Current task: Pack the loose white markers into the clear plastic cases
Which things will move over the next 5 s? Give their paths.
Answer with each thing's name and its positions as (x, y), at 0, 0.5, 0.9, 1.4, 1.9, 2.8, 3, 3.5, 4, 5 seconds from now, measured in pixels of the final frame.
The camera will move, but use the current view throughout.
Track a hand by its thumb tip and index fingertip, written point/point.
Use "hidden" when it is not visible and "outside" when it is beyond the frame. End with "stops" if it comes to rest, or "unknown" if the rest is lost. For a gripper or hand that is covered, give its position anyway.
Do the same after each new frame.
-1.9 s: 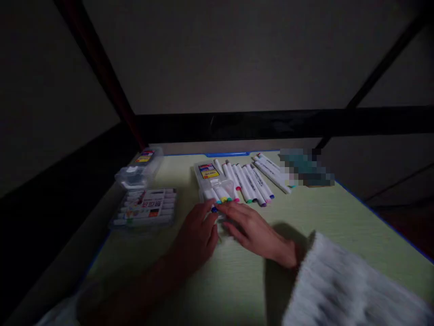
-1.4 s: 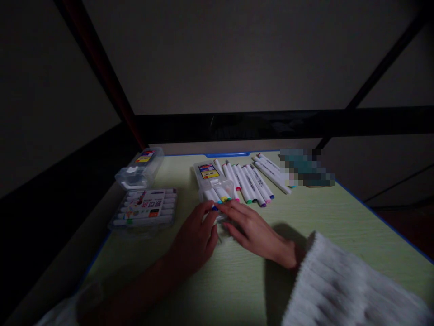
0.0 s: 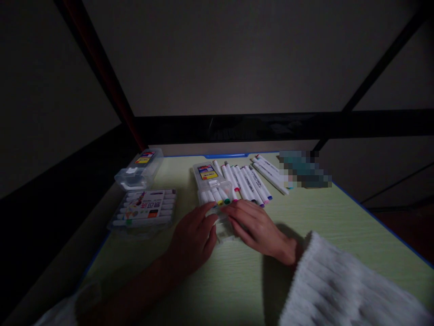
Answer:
left hand: (212, 226)/(218, 221) (214, 230)/(222, 229) (217, 233)/(223, 233) (217, 233)/(223, 233) (217, 235)/(224, 237) (219, 242)/(219, 245) (219, 242)/(219, 243) (218, 244)/(225, 243) stops
right hand: (231, 220)/(221, 215) (248, 204)/(236, 197) (256, 192)/(246, 188) (268, 184)/(261, 180) (277, 179)/(273, 176) (300, 179)/(289, 177) (300, 180)/(290, 178) (296, 181)/(286, 178) (287, 181)/(283, 180) (292, 180)/(283, 177)

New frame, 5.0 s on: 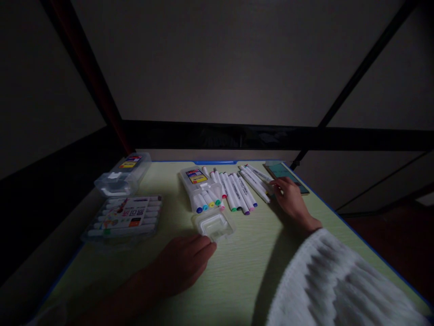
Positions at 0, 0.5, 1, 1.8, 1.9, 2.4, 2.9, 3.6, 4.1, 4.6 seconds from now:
white marker with red cap: (264, 178) (268, 176) (267, 178) (271, 176) (270, 177) (272, 184) (261, 190) (259, 198) (257, 202) (253, 205)
right hand: (276, 187)/(269, 184) (278, 182)/(273, 182) (274, 183)/(270, 178) (278, 180)/(280, 171) (277, 181)/(279, 173) (275, 186)/(285, 184) (259, 194)/(275, 183) (263, 207)/(278, 201) (259, 208)/(262, 213) (257, 215)/(264, 212)

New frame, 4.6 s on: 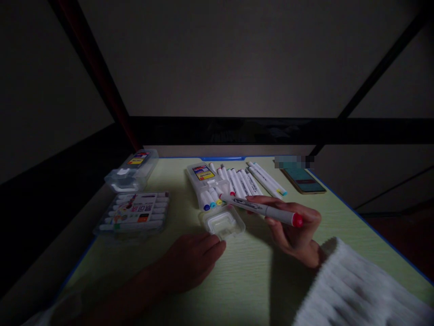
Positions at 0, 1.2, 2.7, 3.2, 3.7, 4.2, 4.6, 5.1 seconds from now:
white marker with red cap: (260, 209) (245, 213) (238, 210) (237, 208) (236, 208) stops
right hand: (264, 219)/(272, 218) (249, 222)/(236, 209) (245, 220)/(231, 206) (243, 220)/(230, 205) stops

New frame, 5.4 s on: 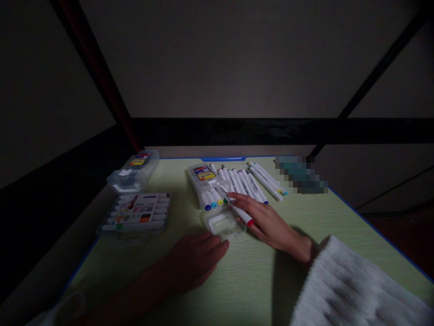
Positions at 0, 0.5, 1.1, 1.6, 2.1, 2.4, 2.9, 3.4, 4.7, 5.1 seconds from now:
white marker with red cap: (235, 206) (234, 206) (234, 206) (232, 205) (230, 203) (229, 204) stops
right hand: (242, 220)/(230, 205) (242, 220)/(229, 205) (246, 222)/(235, 212) (246, 219)/(232, 210) (244, 221)/(232, 213) (242, 222)/(228, 212) (243, 222)/(232, 213) (241, 222)/(231, 214) (239, 223)/(227, 214) (237, 224)/(227, 211)

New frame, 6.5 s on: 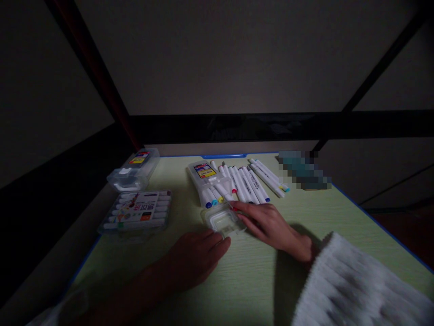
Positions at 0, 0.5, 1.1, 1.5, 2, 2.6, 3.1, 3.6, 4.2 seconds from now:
white marker with red cap: (222, 192) (220, 188) (219, 188) (219, 187) stops
right hand: (241, 218)/(229, 207) (239, 218)/(228, 201) (239, 218)/(227, 200) (238, 218)/(226, 200) (238, 218)/(226, 200) (238, 217)/(225, 195) stops

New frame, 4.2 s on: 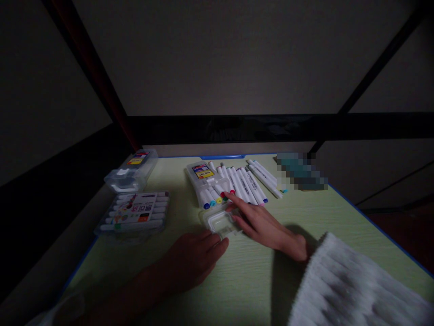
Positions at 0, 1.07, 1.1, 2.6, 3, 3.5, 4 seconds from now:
right hand: (236, 218)/(224, 193) (235, 218)/(224, 197) (235, 218)/(224, 197) (262, 194)/(262, 193) (260, 194)/(261, 196) (255, 197)/(260, 202) (255, 199)/(261, 202)

